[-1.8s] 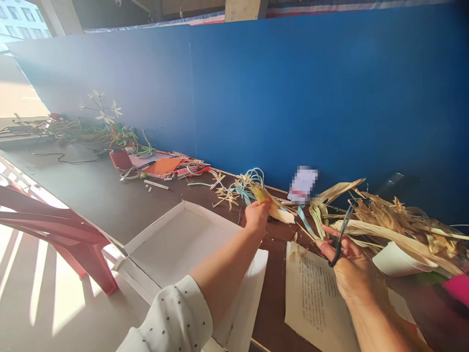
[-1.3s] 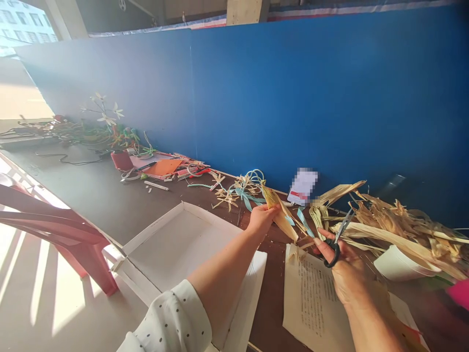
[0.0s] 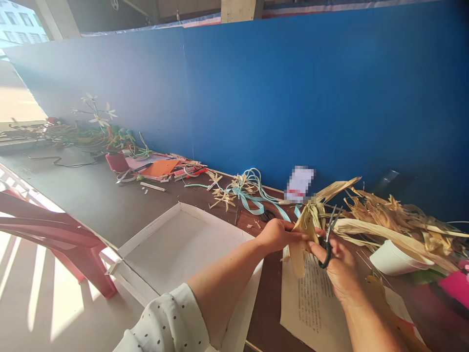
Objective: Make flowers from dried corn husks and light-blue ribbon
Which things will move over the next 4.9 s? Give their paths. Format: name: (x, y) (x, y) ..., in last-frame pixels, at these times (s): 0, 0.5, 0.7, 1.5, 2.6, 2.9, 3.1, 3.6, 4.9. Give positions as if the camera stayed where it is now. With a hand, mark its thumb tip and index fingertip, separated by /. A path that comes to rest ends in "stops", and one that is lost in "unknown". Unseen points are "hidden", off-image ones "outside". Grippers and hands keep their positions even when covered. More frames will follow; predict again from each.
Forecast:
black-handled scissors: (327, 241) (345, 239) (341, 241) (324, 250) (321, 249) (331, 250) (340, 253) (341, 254) (354, 231)
broad dried corn husk piece: (301, 238) (314, 233) (314, 233) (288, 204) (265, 189) (272, 204) (279, 215) (275, 215) (278, 205)
left hand: (311, 237)/(304, 239) (311, 244)/(299, 242) (309, 240)/(298, 239) (281, 206)/(280, 212) (255, 199)/(256, 199) (264, 211)/(264, 214) (271, 215)/(271, 218) (269, 216)/(268, 213) (282, 222)/(285, 225)
right hand: (307, 242)/(314, 229) (322, 235)/(327, 229) unknown

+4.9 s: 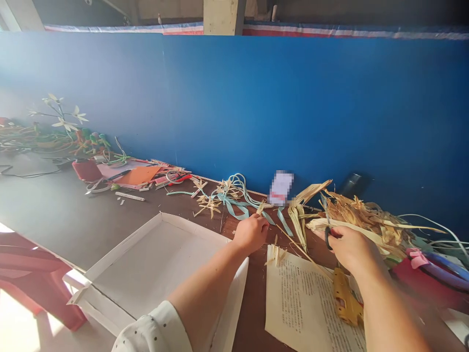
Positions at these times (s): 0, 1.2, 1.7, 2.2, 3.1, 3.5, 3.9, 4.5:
black-handled scissors: (328, 231) (317, 245) (317, 245) (317, 241) stops
small corn husk strip: hidden hidden hidden hidden (281, 253) (279, 252) (285, 244) (282, 236)
left hand: (266, 226)/(269, 228) (266, 228)/(268, 230) (266, 227)/(267, 231) (266, 227)/(267, 231) (271, 229)/(273, 232) (270, 230)/(271, 232) (275, 233)/(276, 235) (284, 240)/(281, 241)
right hand: (318, 229)/(326, 240) (318, 246)/(319, 240) (315, 248)/(316, 240) (299, 217)/(303, 218) (287, 240)/(285, 242) (279, 249)/(280, 253) (289, 236)/(290, 238) (288, 231)/(284, 230)

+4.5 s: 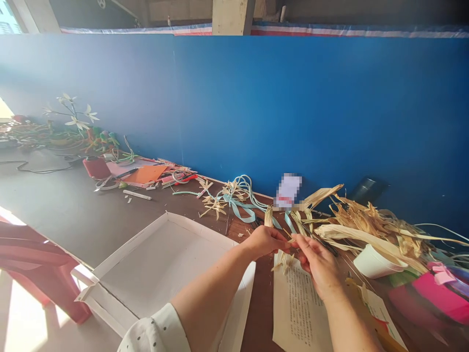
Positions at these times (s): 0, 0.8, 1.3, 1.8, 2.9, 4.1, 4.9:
thin wooden stick: (303, 250) (303, 250) (303, 250) (303, 248) (326, 224) (286, 235) (285, 238)
small corn husk strip: (290, 242) (287, 238) (281, 226) (281, 226) (284, 227) (284, 236) (284, 238)
left hand: (292, 246)/(288, 246) (289, 245)/(287, 244) (279, 230)/(277, 231) (279, 231)/(278, 233) (281, 234)/(282, 233) (284, 238)/(280, 241) (282, 241)/(279, 242)
right hand: (297, 237)/(292, 235) (294, 238)/(289, 238) (315, 239)/(313, 241) (317, 261)/(313, 259) (322, 228)/(317, 225) (292, 244)/(285, 231) (288, 242)/(283, 234)

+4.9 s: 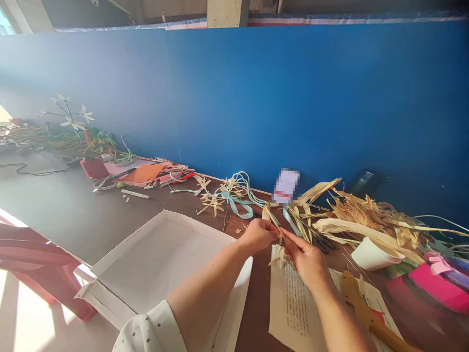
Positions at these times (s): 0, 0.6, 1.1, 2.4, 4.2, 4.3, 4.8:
thin wooden stick: (282, 233) (283, 235) (308, 226) (287, 234) (317, 230) (316, 230) (312, 230)
small corn husk strip: (281, 233) (286, 226) (287, 229) (285, 233) (279, 242) (278, 251) hidden
left hand: (279, 235)/(276, 237) (280, 232)/(277, 233) (281, 235)/(277, 236) (286, 233)/(282, 236) (275, 255)/(274, 256) (275, 261)/(272, 257) (283, 255)/(280, 254)
right hand: (285, 237)/(280, 229) (287, 238)/(282, 226) (307, 233)/(307, 224) (289, 237)/(285, 228) (306, 237)/(305, 233) (306, 238)/(303, 233) (301, 238)/(298, 235)

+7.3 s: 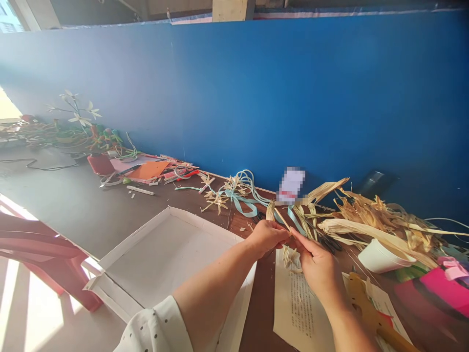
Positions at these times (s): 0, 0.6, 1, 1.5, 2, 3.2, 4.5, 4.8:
thin wooden stick: (289, 230) (289, 233) (302, 232) (291, 234) (317, 240) (314, 239) stops
left hand: (292, 235)/(287, 239) (291, 229)/(287, 234) (292, 233)/(288, 237) (292, 231)/(288, 235) (291, 229)/(286, 234) (296, 234)/(290, 237) stops
right hand: (301, 244)/(290, 227) (294, 239)/(291, 225) (306, 237)/(303, 224) (293, 240)/(288, 229) (313, 231)/(308, 223) (304, 234)/(299, 230) (296, 238)/(294, 235) (299, 237)/(294, 231)

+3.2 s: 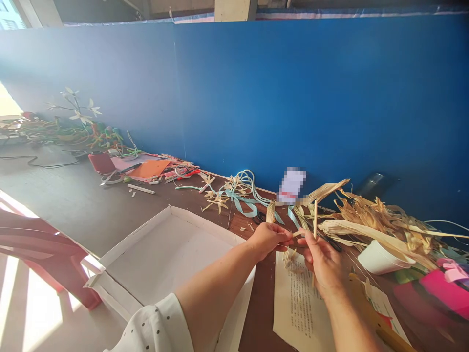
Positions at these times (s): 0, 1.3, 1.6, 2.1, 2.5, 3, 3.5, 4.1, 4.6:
thin wooden stick: (315, 240) (312, 240) (312, 240) (296, 235) (296, 237) (302, 240) (304, 248) (297, 239) (320, 248)
small corn husk strip: (298, 233) (296, 234) (293, 229) (294, 231) (294, 238) (300, 240) (295, 234) (294, 241) (296, 239)
right hand: (305, 234)/(300, 231) (297, 238)/(294, 235) (299, 238)/(295, 232) (297, 240)/(294, 231) (297, 239)/(292, 241) (303, 237)/(303, 251) (307, 233)/(296, 243) (296, 236)/(297, 257) (322, 233)/(322, 255)

